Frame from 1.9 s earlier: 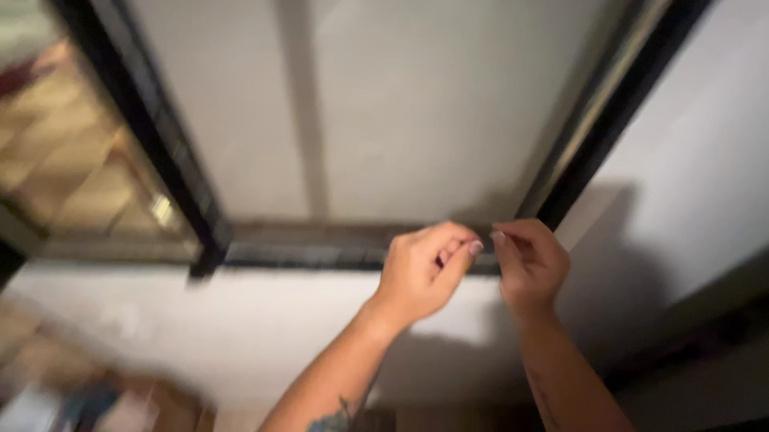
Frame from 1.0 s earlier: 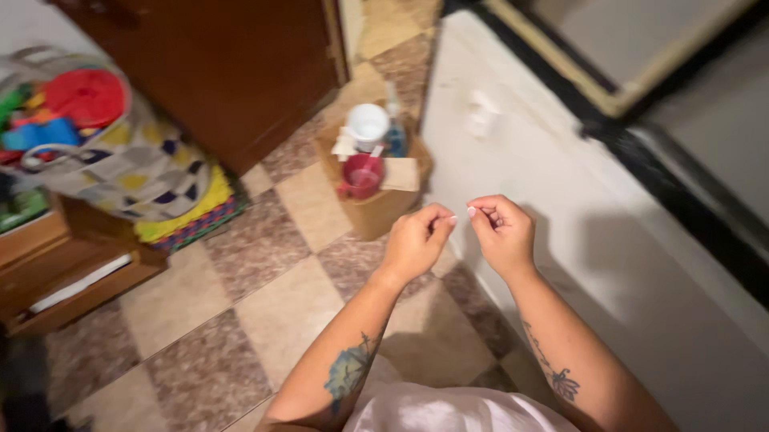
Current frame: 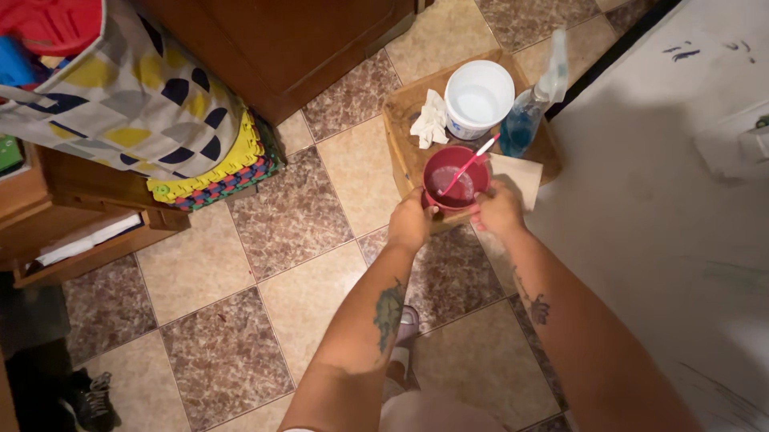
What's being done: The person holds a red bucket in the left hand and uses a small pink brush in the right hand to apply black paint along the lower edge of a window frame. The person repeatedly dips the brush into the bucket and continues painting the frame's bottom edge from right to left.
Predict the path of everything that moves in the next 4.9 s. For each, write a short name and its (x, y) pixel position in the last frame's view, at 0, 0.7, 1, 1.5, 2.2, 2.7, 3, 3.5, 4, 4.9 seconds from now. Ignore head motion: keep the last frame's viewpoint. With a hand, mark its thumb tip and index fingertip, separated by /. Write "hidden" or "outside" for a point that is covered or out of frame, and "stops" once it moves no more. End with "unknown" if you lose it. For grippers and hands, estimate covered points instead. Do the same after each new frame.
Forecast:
small red plastic bucket: (457, 180) (550, 325) outside outside hidden outside outside outside outside outside
pink and white toothbrush: (469, 164) (574, 284) outside outside outside outside outside outside outside outside
left hand: (436, 208)/(424, 189) (522, 396)/(477, 297) outside outside outside outside outside outside outside outside
right hand: (477, 192)/(483, 187) (582, 338)/(589, 304) outside outside outside outside outside outside outside outside

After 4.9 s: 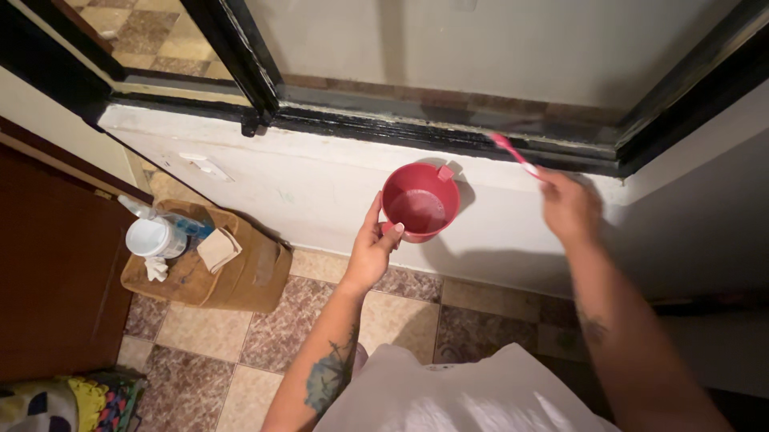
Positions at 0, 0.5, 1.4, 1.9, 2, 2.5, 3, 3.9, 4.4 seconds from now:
small red plastic bucket: (421, 202) (433, 195) (455, 198) (469, 203) (469, 204) (470, 202) (475, 201) (476, 204) (481, 210)
pink and white toothbrush: (521, 161) (553, 166) (553, 167) (580, 177) (589, 179) (604, 184) (603, 182) (618, 190) (601, 189)
left hand: (400, 225)/(381, 191) (410, 219)/(393, 184) (432, 218)/(418, 181) (444, 221)/(432, 185) (445, 223)/(432, 187) (444, 223)/(433, 185) (448, 220)/(438, 182) (449, 224)/(440, 185) (452, 228)/(443, 189)
right hand: (546, 186)/(539, 176) (575, 196)/(568, 184) (570, 195)/(566, 185) (587, 208)/(586, 191) (593, 219)/(596, 199) (602, 220)/(606, 203) (600, 215)/(605, 200) (619, 223)/(628, 205) (606, 219)/(604, 206)

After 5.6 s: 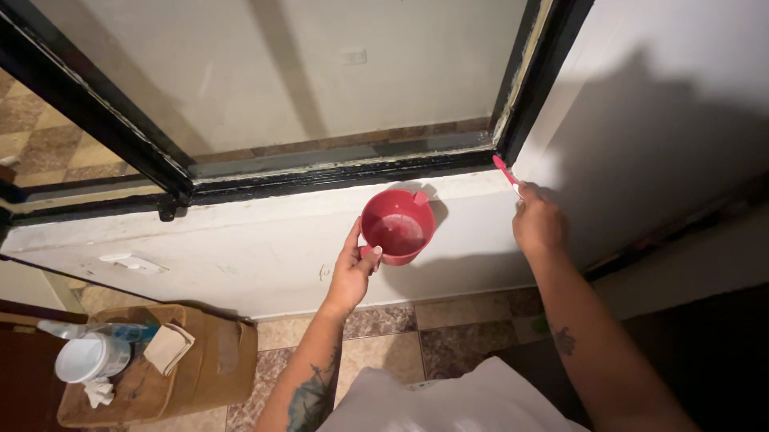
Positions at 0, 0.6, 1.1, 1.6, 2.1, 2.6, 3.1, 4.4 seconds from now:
small red plastic bucket: (398, 226) (392, 233) (384, 233) (341, 243) (334, 245) (323, 240) (317, 239) (297, 251)
pink and white toothbrush: (511, 178) (497, 182) (456, 165) (431, 163) (379, 167) (348, 240) (344, 225) (312, 177)
left hand: (378, 249)/(361, 218) (373, 257)/(356, 225) (367, 258)/(346, 228) (330, 271)/(305, 244) (324, 274)/(296, 252) (318, 272)/(286, 245) (311, 270)/(280, 246) (290, 278)/(262, 261)
right hand: (524, 201)/(520, 186) (508, 209)/(504, 198) (473, 151)/(478, 160) (441, 139)/(446, 146) (396, 154)/(397, 157) (356, 222)/(364, 230) (357, 211)/(367, 218) (326, 158)/(331, 166)

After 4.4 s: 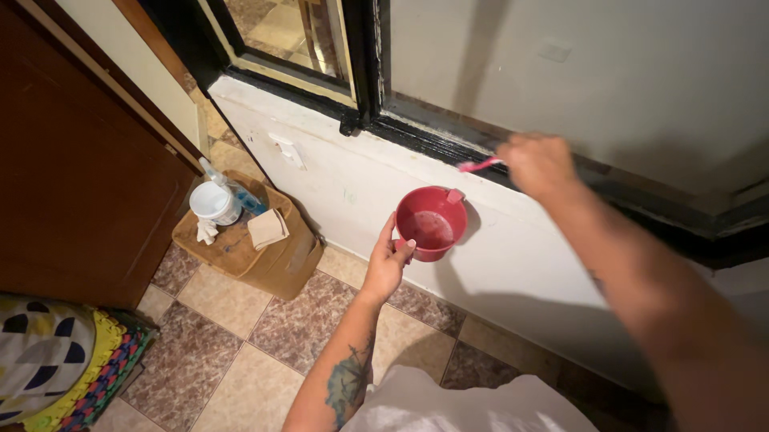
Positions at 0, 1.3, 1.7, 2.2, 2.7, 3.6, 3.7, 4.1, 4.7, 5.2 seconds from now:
small red plastic bucket: (431, 222) (460, 238) (472, 241) (481, 245) (499, 248) (522, 254) (523, 253) (542, 257) (551, 260) (562, 262)
pink and white toothbrush: (487, 163) (565, 201) (597, 217) (617, 221) (637, 224) (685, 238) (703, 248) (708, 262) (697, 284) (697, 283)
left hand: (413, 242)/(396, 213) (437, 256)/(425, 221) (448, 260)/(436, 223) (455, 262)/(446, 225) (472, 265)/(463, 226) (494, 268)/(489, 230) (495, 269)/(490, 230) (511, 270)/(509, 231) (518, 268)/(519, 229) (530, 269)/(531, 231)
right hand: (513, 153)/(512, 163) (600, 205)/(592, 206) (644, 229)/(625, 234) (658, 229)/(653, 234) (672, 224)/(669, 234) (728, 230)/(726, 251) (747, 234)/(741, 256) (750, 263)/(740, 273) (704, 309)/(696, 299) (700, 308)/(692, 289)

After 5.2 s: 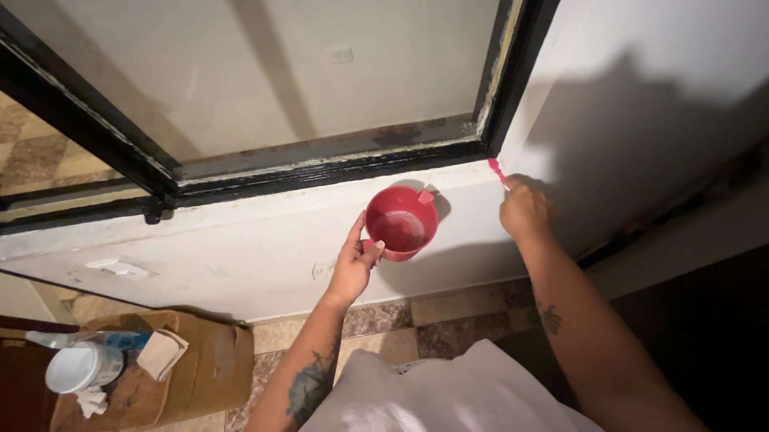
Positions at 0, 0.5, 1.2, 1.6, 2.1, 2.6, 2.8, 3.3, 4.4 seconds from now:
small red plastic bucket: (401, 222) (399, 227) (393, 233) (395, 232) (392, 231) (392, 231) (392, 232) stops
pink and white toothbrush: (501, 178) (500, 181) (487, 177) (482, 180) (488, 179) (484, 185) (501, 182) (493, 188) (489, 186)
left hand: (381, 243)/(366, 212) (379, 248)/(364, 217) (373, 255)/(358, 224) (376, 256)/(360, 224) (372, 252)/(358, 221) (371, 254)/(355, 223) (372, 256)/(357, 224) (372, 260)/(357, 228) (376, 256)/(363, 222)
right hand: (511, 194)/(503, 183) (509, 197)/(501, 185) (478, 196)/(481, 188) (483, 197)/(479, 194) (502, 200)/(489, 187) (492, 208)/(488, 198) (504, 219)/(504, 198) (506, 217)/(498, 203) (496, 206)/(491, 196)

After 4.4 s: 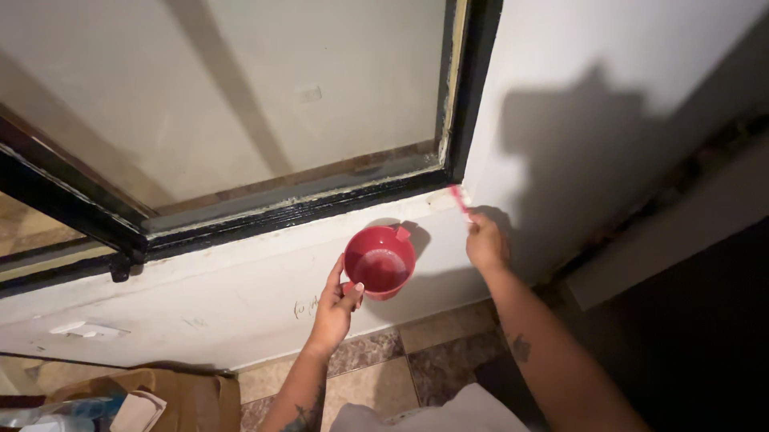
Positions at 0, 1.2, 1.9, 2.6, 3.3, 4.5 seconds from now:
small red plastic bucket: (380, 262) (380, 263) (370, 272) (348, 272) stops
pink and white toothbrush: (463, 206) (444, 214) (438, 214) (430, 227) (371, 269) (427, 219)
left hand: (360, 286)/(344, 254) (361, 289)/(344, 257) (353, 297)/(334, 267) (332, 301)/(309, 271) (337, 300)/(310, 266) (334, 299)/(313, 273)
right hand: (472, 225)/(466, 216) (454, 239)/(447, 238) (447, 231)/(442, 221) (450, 240)/(443, 234) (390, 271)/(380, 268) (438, 242)/(429, 232)

